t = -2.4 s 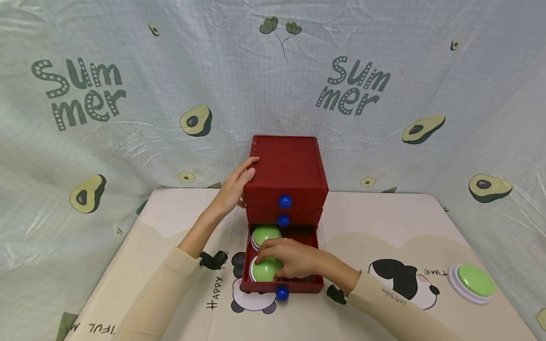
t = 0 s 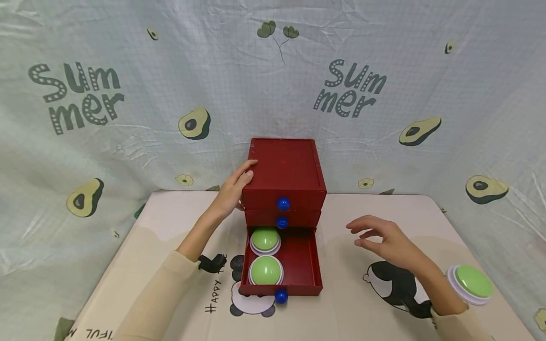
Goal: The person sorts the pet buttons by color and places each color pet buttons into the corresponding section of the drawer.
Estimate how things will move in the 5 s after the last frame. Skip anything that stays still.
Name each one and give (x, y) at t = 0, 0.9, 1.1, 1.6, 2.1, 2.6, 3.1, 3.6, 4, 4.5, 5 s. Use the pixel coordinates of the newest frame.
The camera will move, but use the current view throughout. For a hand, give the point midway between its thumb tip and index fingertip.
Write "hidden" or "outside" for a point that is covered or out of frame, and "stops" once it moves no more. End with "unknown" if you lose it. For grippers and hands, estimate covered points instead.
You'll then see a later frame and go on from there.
green pet button with white base: (471, 283) (471, 283) (471, 283) (470, 283) (467, 280) (427, 258) (382, 241) (342, 240) (316, 246) (298, 253) (296, 253)
right hand: (347, 236) (450, 254) (460, 263) (459, 277) (454, 275) (416, 258) (371, 241) (332, 242) (306, 249) (289, 256) (286, 256)

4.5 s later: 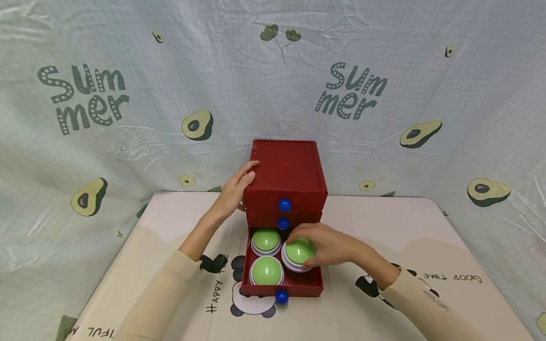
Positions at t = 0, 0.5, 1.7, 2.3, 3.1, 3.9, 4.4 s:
right hand: (290, 257) (287, 256) (288, 258) (291, 264) (286, 320) (273, 315) (272, 305)

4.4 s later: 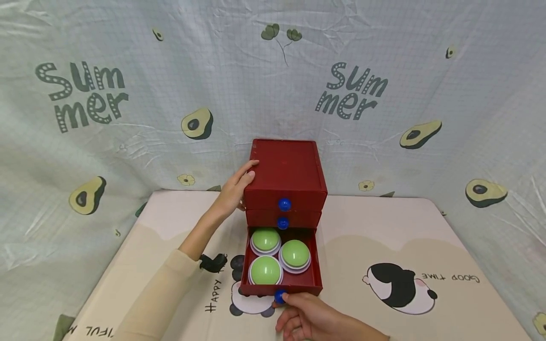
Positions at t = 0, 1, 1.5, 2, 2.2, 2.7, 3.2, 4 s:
red drawer with blue knob: (282, 267) (282, 262) (281, 257) (281, 251) (281, 247) (281, 241) (282, 235) (281, 234)
right hand: (271, 304) (272, 295) (271, 286) (272, 272) (273, 265) (273, 254) (274, 245) (275, 244)

